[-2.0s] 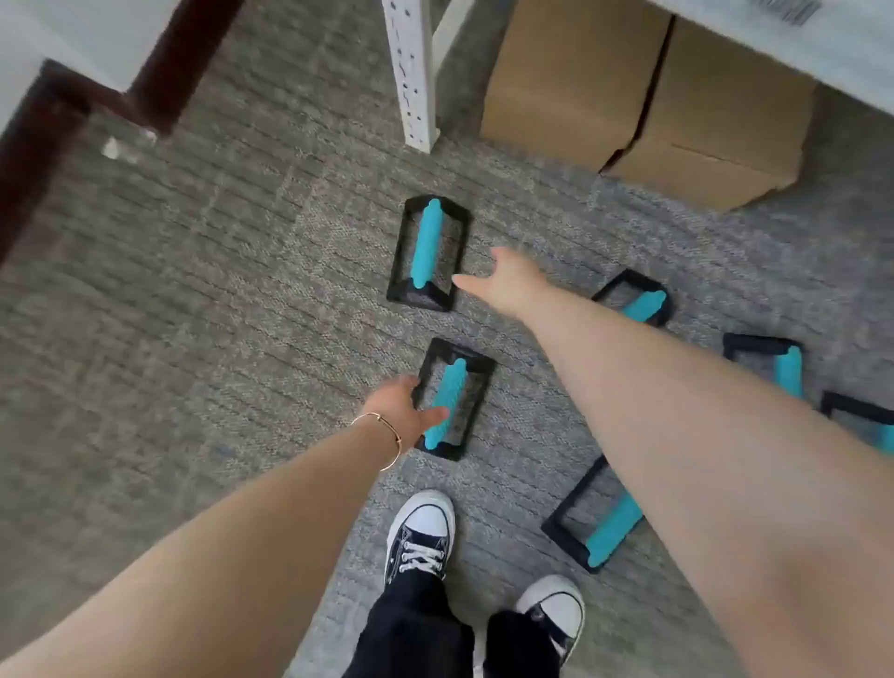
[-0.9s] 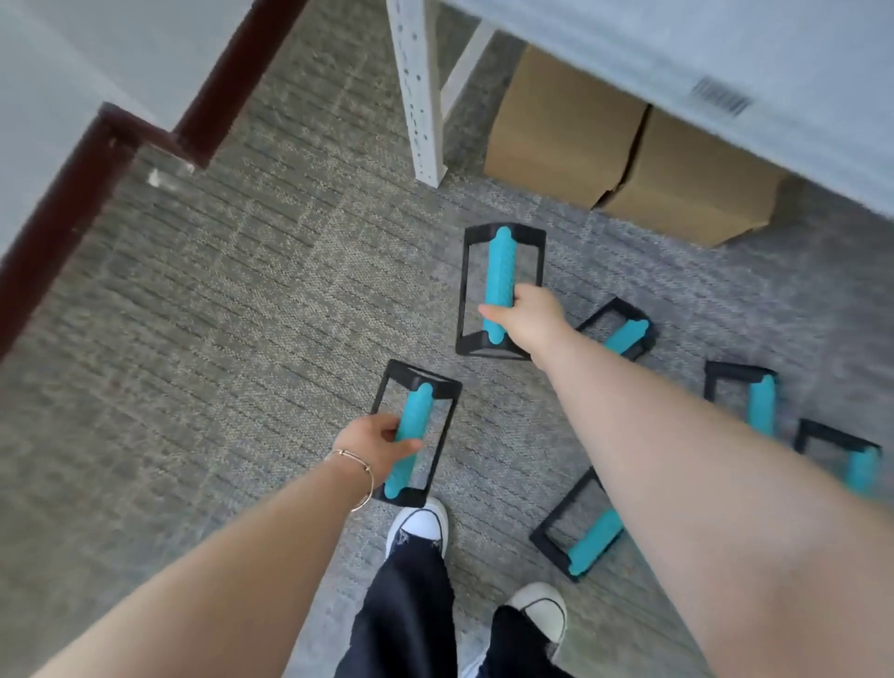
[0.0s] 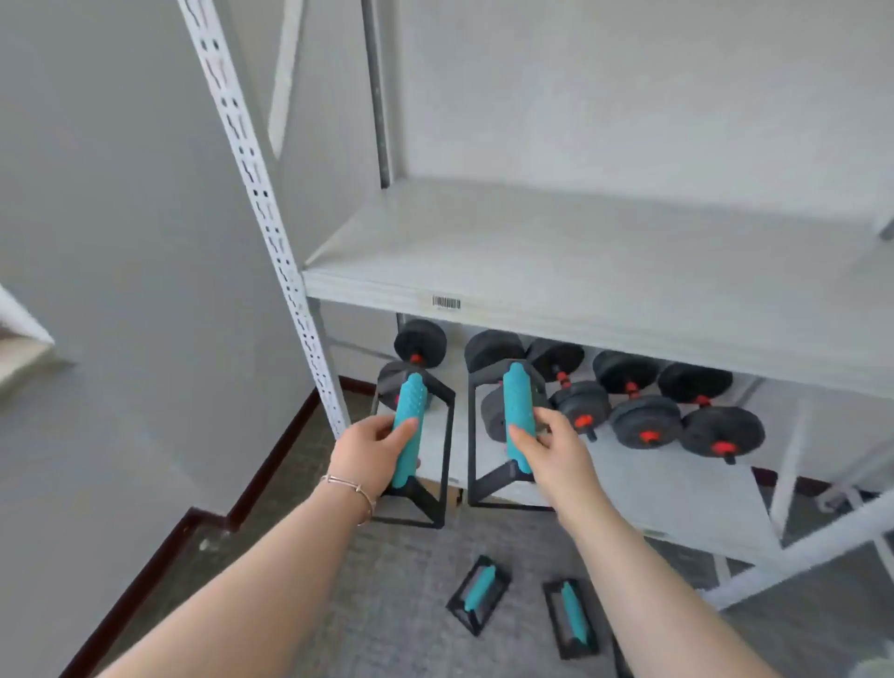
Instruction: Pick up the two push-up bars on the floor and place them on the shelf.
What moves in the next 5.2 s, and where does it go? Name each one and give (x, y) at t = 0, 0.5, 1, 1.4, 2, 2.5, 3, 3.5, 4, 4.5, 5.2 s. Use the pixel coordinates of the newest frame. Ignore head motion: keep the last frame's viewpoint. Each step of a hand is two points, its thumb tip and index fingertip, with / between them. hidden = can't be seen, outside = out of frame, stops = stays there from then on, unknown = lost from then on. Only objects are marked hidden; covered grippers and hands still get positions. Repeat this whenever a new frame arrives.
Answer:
black push-up bar with teal grip: (413, 445) (429, 248) (402, 205) (403, 215) stops
black push-up bar with teal grip: (514, 431) (544, 257) (471, 212) (469, 225) stops
black push-up bar with teal grip: (479, 593) (479, 593) (479, 593) (479, 593) (479, 593) (479, 593) (479, 593) (479, 593) (526, 563) (613, 510) (700, 336)
black push-up bar with teal grip: (571, 617) (571, 617) (571, 617) (571, 617) (571, 617) (571, 617) (571, 617) (571, 617) (564, 617) (612, 575) (729, 358)
left hand: (419, 418)/(414, 423) (435, 221)/(434, 238) (410, 182)/(406, 202) (408, 193)/(406, 207) (471, 275)/(461, 235) (535, 469)/(518, 429) (510, 575)/(496, 548) (487, 603)/(475, 569) (499, 596)/(487, 581) (543, 547)/(521, 540) (621, 331)/(586, 309)
right hand: (508, 429)/(523, 411) (548, 236)/(558, 236) (472, 199)/(477, 197) (468, 209)/(477, 209) (513, 277)/(536, 245) (594, 491)/(613, 457) (572, 594)/(593, 579) (559, 624)/(577, 605) (560, 613)/(573, 609) (614, 565)/(626, 556) (751, 345)/(764, 316)

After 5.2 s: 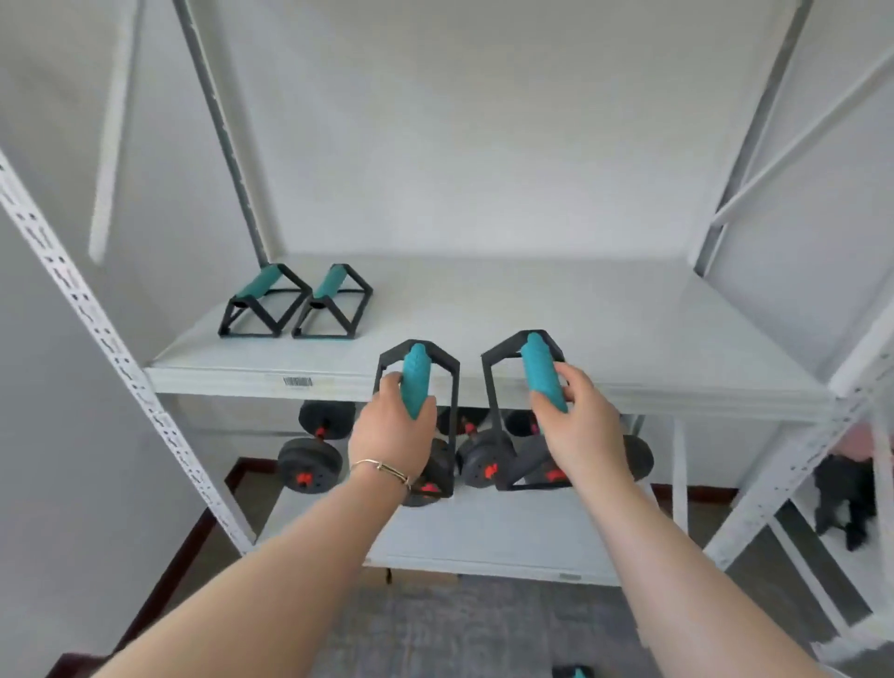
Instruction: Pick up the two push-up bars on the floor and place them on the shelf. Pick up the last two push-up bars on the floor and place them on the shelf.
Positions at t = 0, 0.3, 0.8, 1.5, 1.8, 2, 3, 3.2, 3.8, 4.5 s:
black push-up bar with teal grip: (416, 410) (402, 334) (419, 297) stops
black push-up bar with teal grip: (534, 405) (519, 333) (492, 300) stops
black push-up bar with teal grip: (573, 672) (573, 672) (573, 672) (573, 672) (573, 672) (573, 672) (573, 672) (573, 672) (573, 672) outside
left hand: (427, 395)/(401, 377) (407, 317)/(386, 306) (423, 278)/(412, 279) (444, 312)/(428, 287) (480, 414)/(468, 382) (489, 517)/(472, 476) outside outside outside outside
right hand: (536, 394)/(549, 364) (521, 316)/(531, 297) (491, 281)/(504, 272) (497, 314)/(519, 297) (541, 405)/(564, 376) (564, 509)/(588, 475) outside outside outside outside

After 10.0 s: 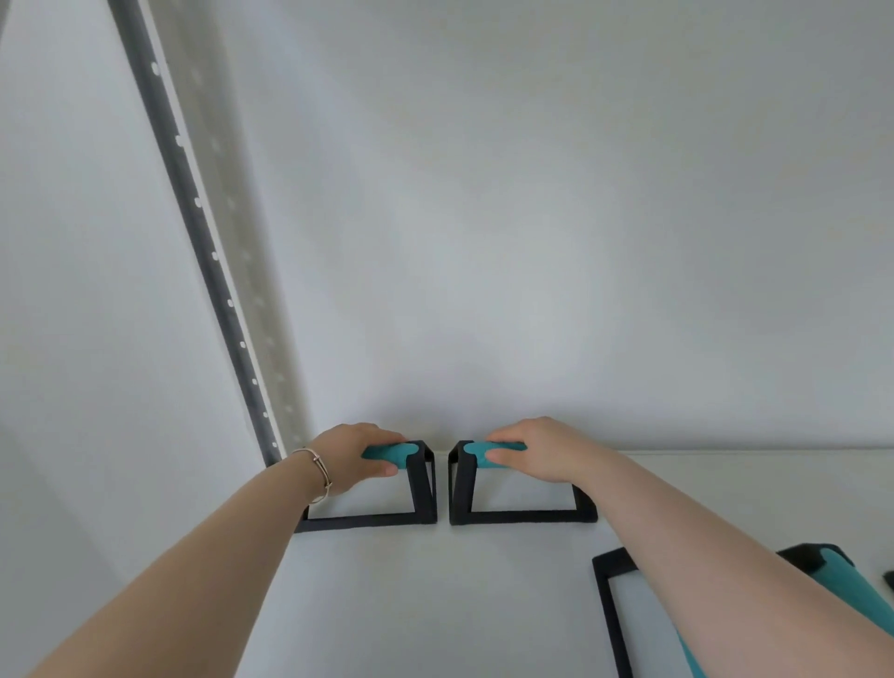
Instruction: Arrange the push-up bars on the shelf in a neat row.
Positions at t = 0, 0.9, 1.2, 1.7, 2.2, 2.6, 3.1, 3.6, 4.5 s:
black push-up bar with teal grip: (670, 622) (670, 622) (670, 622) (670, 622) (670, 622) (670, 622) (696, 668) (585, 650) (344, 607)
black push-up bar with teal grip: (845, 594) (845, 594) (845, 594) (845, 594) (845, 594) (845, 594) (861, 674) (794, 648) (552, 595)
left hand: (394, 462)/(407, 436) (394, 457)/(409, 436) (395, 455)/(410, 434) (396, 457)/(411, 436) (420, 446)/(398, 411) (707, 566)/(621, 533) (770, 630)/(664, 582) (609, 613)/(581, 568) (368, 567)/(385, 530)
right hand: (490, 450)/(484, 442) (490, 447)/(481, 442) (490, 446)/(481, 442) (490, 446)/(483, 441) (518, 436)/(528, 404) (765, 527)/(810, 474) (808, 607)/(866, 598) (755, 585)/(789, 592) (510, 557)/(508, 533)

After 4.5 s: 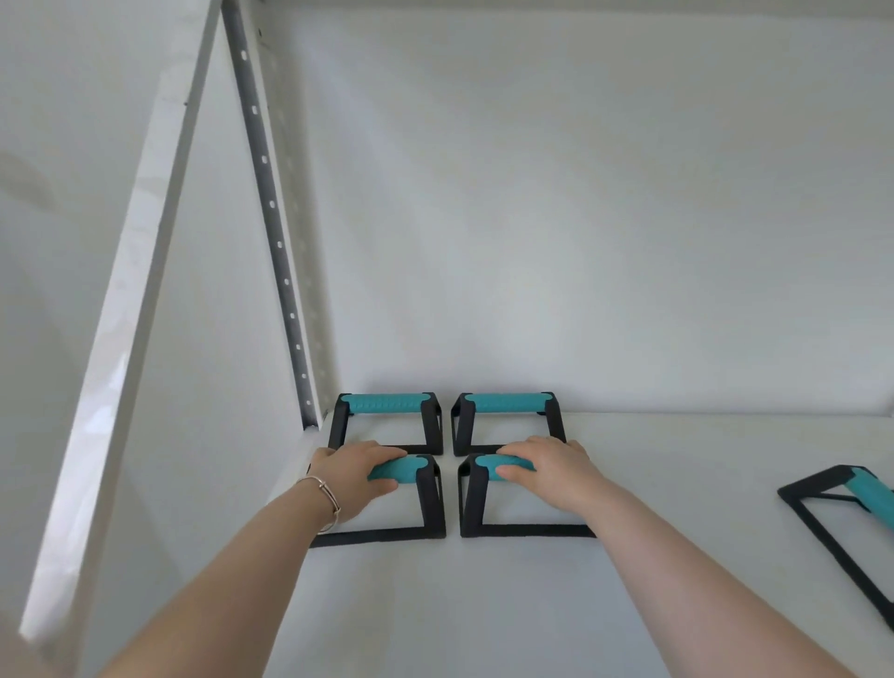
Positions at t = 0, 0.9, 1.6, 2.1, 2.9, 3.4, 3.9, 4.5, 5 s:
black push-up bar with teal grip: (377, 496) (381, 484) stops
black push-up bar with teal grip: (852, 528) (852, 528) (852, 528) (852, 528) (852, 528) (839, 552) (780, 532) (477, 575) (357, 582)
black push-up bar with teal grip: outside outside outside outside outside outside outside (697, 571) (548, 575)
left hand: (393, 471)/(406, 449) (398, 457)/(407, 438) (399, 457)/(408, 438) (412, 446)/(411, 426) (777, 457)/(719, 415) outside/(845, 499) (858, 500)/(798, 468) (554, 561)/(532, 536) (390, 567)/(402, 533)
right hand: (499, 463)/(498, 453) (496, 450)/(492, 444) (494, 450)/(493, 441) (496, 452)/(505, 425) (884, 456)/outside outside outside (673, 549)/(666, 524) (519, 550)/(507, 514)

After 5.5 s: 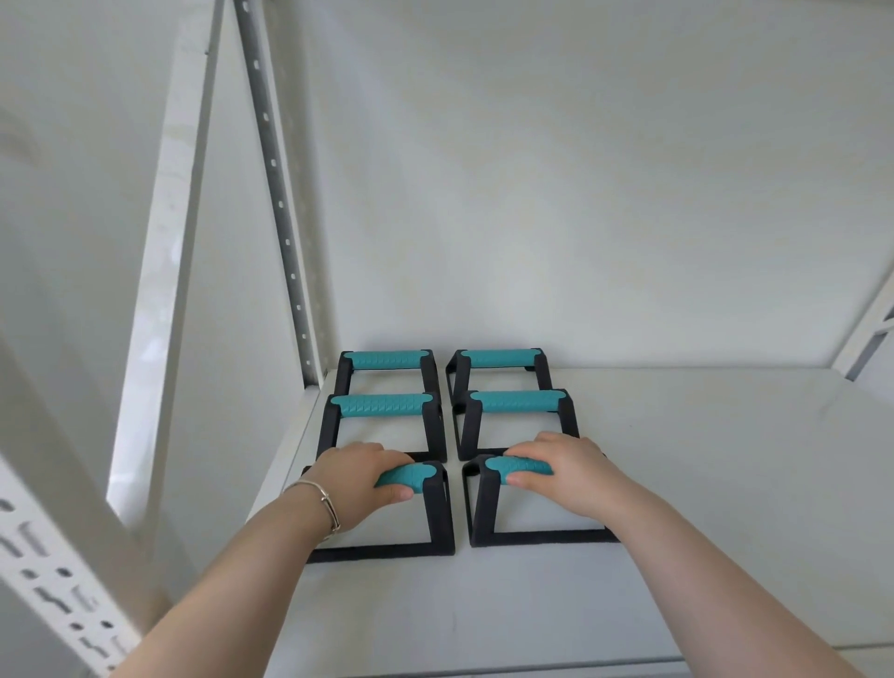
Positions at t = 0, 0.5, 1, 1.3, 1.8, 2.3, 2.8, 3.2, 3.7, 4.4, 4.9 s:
left hand: (412, 483)/(413, 459) (414, 482)/(413, 460) (414, 482)/(416, 459) (416, 479)/(419, 454) (417, 480)/(418, 454) (421, 479)/(414, 447) (412, 352)/(397, 327) (403, 356)/(403, 346) stops
right hand: (508, 466)/(503, 453) (509, 467)/(502, 451) (507, 468)/(502, 454) (508, 469)/(502, 450) (509, 469)/(504, 453) (508, 471)/(504, 453) (482, 346)/(498, 330) (488, 356)/(489, 348) stops

